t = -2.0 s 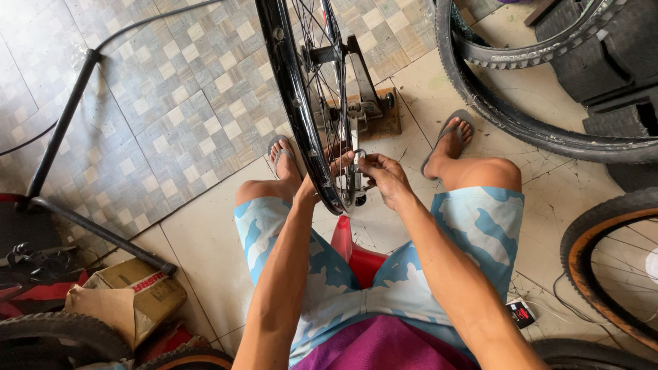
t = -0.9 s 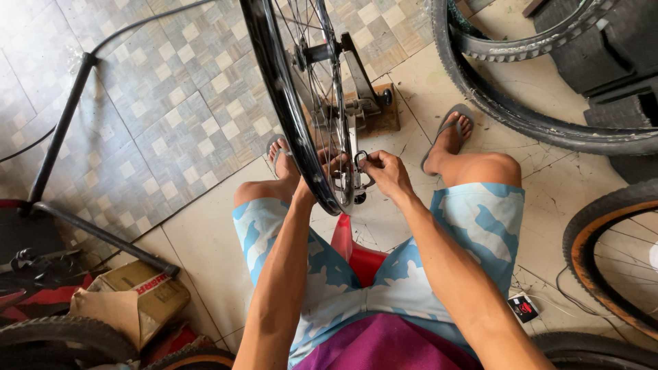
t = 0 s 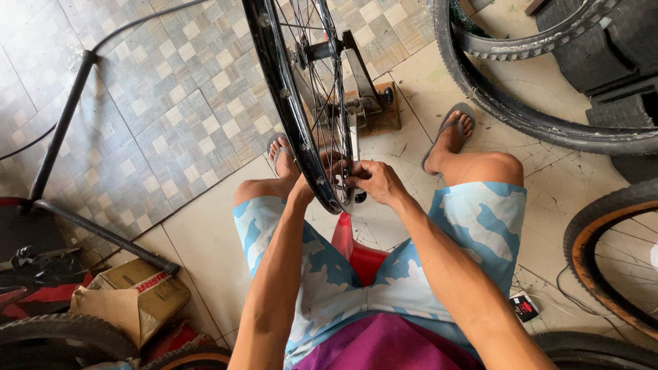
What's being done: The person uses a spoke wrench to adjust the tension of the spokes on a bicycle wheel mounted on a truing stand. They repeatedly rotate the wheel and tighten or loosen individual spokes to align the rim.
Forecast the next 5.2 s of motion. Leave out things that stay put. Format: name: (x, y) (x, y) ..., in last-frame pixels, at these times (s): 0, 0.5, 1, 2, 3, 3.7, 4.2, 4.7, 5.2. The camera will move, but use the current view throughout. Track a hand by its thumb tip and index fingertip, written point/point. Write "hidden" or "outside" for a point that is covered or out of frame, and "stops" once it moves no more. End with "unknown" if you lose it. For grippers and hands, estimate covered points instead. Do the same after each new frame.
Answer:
small black spoke wrench: (347, 174) (350, 171) (356, 171) (351, 174) (352, 177) (375, 152) (358, 169) (351, 171) (353, 172)
left hand: (344, 162)/(344, 161) (345, 163)/(342, 162) (346, 163)/(342, 163) (345, 166)/(333, 176) (313, 119)/(318, 123) (342, 139)/(350, 147) (345, 148)/(346, 144) (346, 152)/(349, 151) (349, 161)/(349, 158)
right hand: (347, 183)/(354, 182) (348, 177)/(348, 169) (355, 179)/(353, 165) (345, 184)/(353, 152) (349, 179)/(353, 181) (375, 147)/(379, 156) (359, 169)/(363, 173) (348, 177)/(358, 177) (348, 179)/(355, 180)

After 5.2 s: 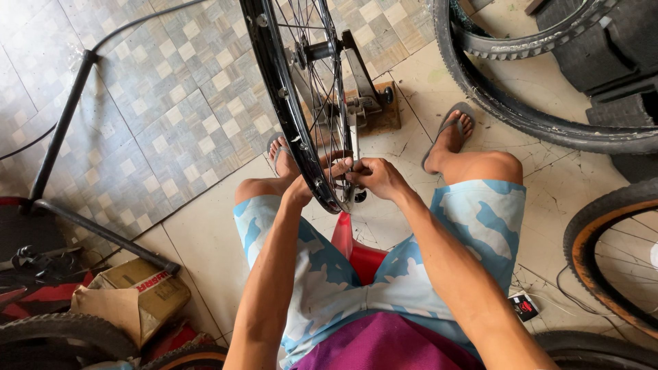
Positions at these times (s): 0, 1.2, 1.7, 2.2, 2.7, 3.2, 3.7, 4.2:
black spoked bicycle wheel: (302, 87) (306, 87) (304, 85) (318, 90) (346, 85) (367, 73) (342, 84) (325, 87)
right hand: (347, 178)/(354, 179) (361, 161)/(364, 167) (351, 170)/(350, 175) (381, 159)/(376, 146) (353, 176)/(347, 164) (358, 172)/(361, 169) (356, 174)/(360, 168) (348, 182)/(352, 160)

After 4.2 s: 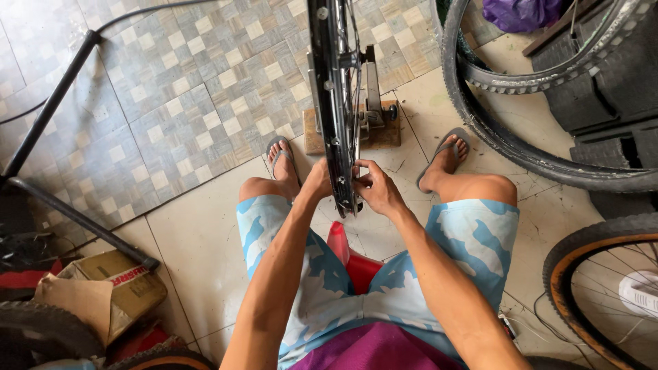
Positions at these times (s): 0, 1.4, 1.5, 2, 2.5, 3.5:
black spoked bicycle wheel: (337, 92) (319, 90) (318, 91) (318, 93) (326, 94) (329, 92)
small black spoke wrench: (361, 180) (359, 180) (359, 181) (368, 168) (358, 176) (355, 175)
left hand: (353, 174)/(349, 169) (357, 155)/(354, 150) (357, 156)/(353, 153) (356, 158)/(352, 156) (357, 156)/(355, 156) (362, 158)/(355, 165)
right hand: (352, 186)/(357, 165) (350, 188)/(356, 175) (350, 187)/(353, 174) (364, 172)/(365, 158) (355, 184)/(350, 169) (343, 180)/(356, 175)

